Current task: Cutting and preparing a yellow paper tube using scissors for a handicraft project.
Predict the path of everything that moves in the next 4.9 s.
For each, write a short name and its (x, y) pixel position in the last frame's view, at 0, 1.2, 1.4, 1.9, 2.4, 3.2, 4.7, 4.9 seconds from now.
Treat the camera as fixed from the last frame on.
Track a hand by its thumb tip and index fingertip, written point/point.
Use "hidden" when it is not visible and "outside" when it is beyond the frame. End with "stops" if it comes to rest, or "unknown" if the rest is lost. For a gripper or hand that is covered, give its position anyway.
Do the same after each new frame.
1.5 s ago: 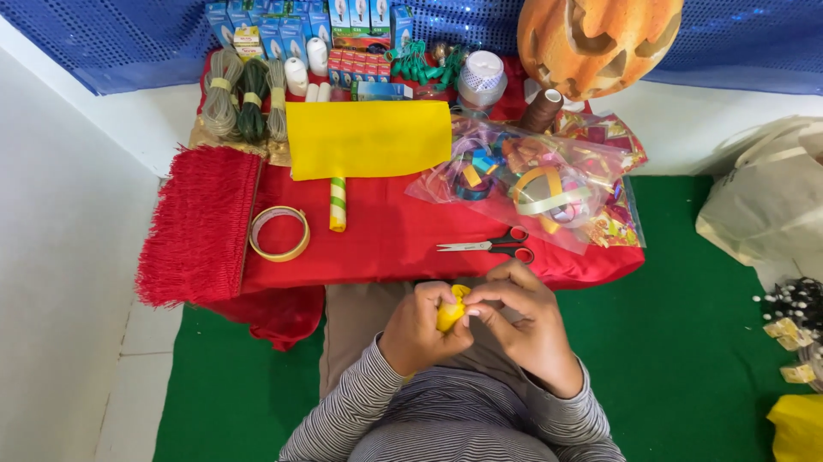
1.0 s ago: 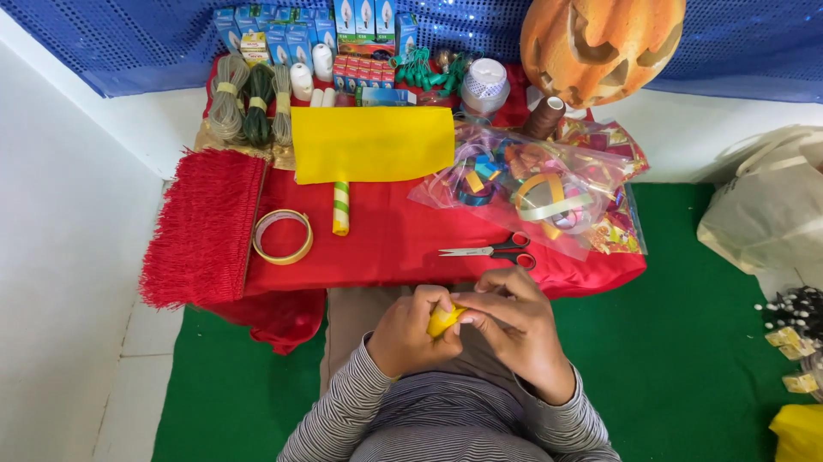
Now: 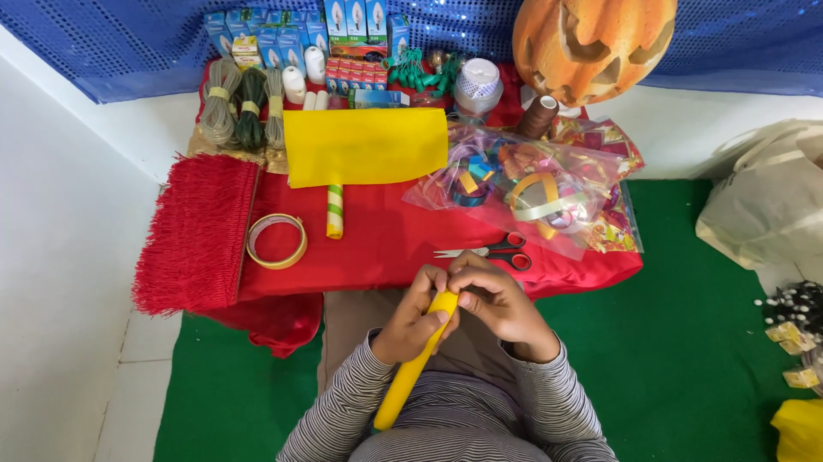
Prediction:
rolled yellow tube: (414, 361) (403, 260) (390, 256) (389, 266) (374, 266) (376, 264) (354, 257) (353, 256)
green bulb socket with wire loop: hidden (492, 327) (477, 328) (485, 338) (476, 323) hidden (462, 312) (465, 315)
left hand: (446, 315)/(446, 290) (337, 211)/(340, 186) (329, 211)/(350, 184) (313, 224)/(352, 221) (292, 234)/(334, 225) (301, 237)/(341, 226) (269, 234)/(305, 219) (270, 230)/(304, 216)
right hand: (457, 294)/(450, 297) (489, 344)/(493, 317) (473, 337)/(472, 326) (480, 342)/(477, 348) (473, 332)/(470, 309) (475, 314)/(465, 335) (462, 318)/(458, 294) (467, 323)/(465, 297)

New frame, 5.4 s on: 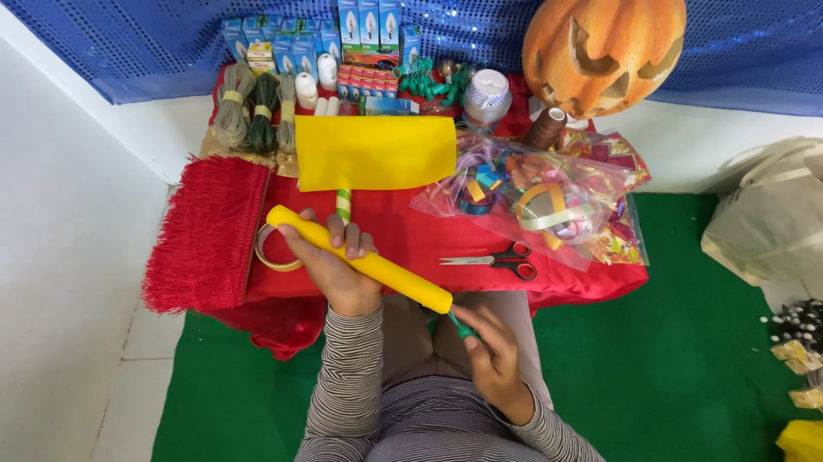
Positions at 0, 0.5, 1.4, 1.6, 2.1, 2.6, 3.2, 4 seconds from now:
rolled yellow tube: (360, 259) (352, 258) (435, 292) (439, 285) (439, 289) (438, 294) stops
green bulb socket with wire loop: (464, 330) (479, 342) (528, 305) (529, 307) (527, 308) (510, 303) (493, 292) (478, 285)
left hand: (281, 230)/(313, 217) (272, 229)/(304, 219) (458, 304)/(460, 271) (458, 301)/(438, 265) (457, 300)/(446, 274) (460, 302)/(451, 278) (467, 300)/(463, 277) (472, 306)/(468, 273)
right hand: (469, 337)/(452, 307) (501, 349)/(465, 321) (542, 311)/(533, 300) (520, 312)/(528, 297) (510, 312)/(519, 295) (488, 307)/(491, 286) (499, 301)/(505, 289) (503, 290)/(489, 283)

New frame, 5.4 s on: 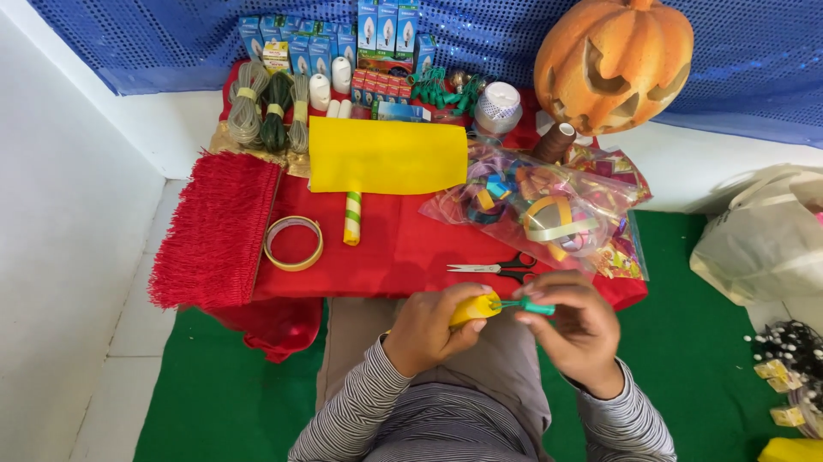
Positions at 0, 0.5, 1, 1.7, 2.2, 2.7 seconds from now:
rolled yellow tube: (460, 312) (452, 302) (459, 309) (458, 314) (469, 326) (470, 296)
green bulb socket with wire loop: (535, 307) (527, 328) hidden hidden (516, 308) (510, 271)
left hand: (482, 322)/(481, 287) (463, 315)/(448, 287) (469, 322)/(464, 295) (469, 326)/(458, 301) (477, 338)/(481, 312) (470, 306)/(464, 282)
right hand: (520, 314)/(536, 300) (499, 317)/(496, 307) (494, 317)/(490, 304) (491, 317)/(477, 319) (488, 312)/(491, 319) (492, 288)/(504, 294)

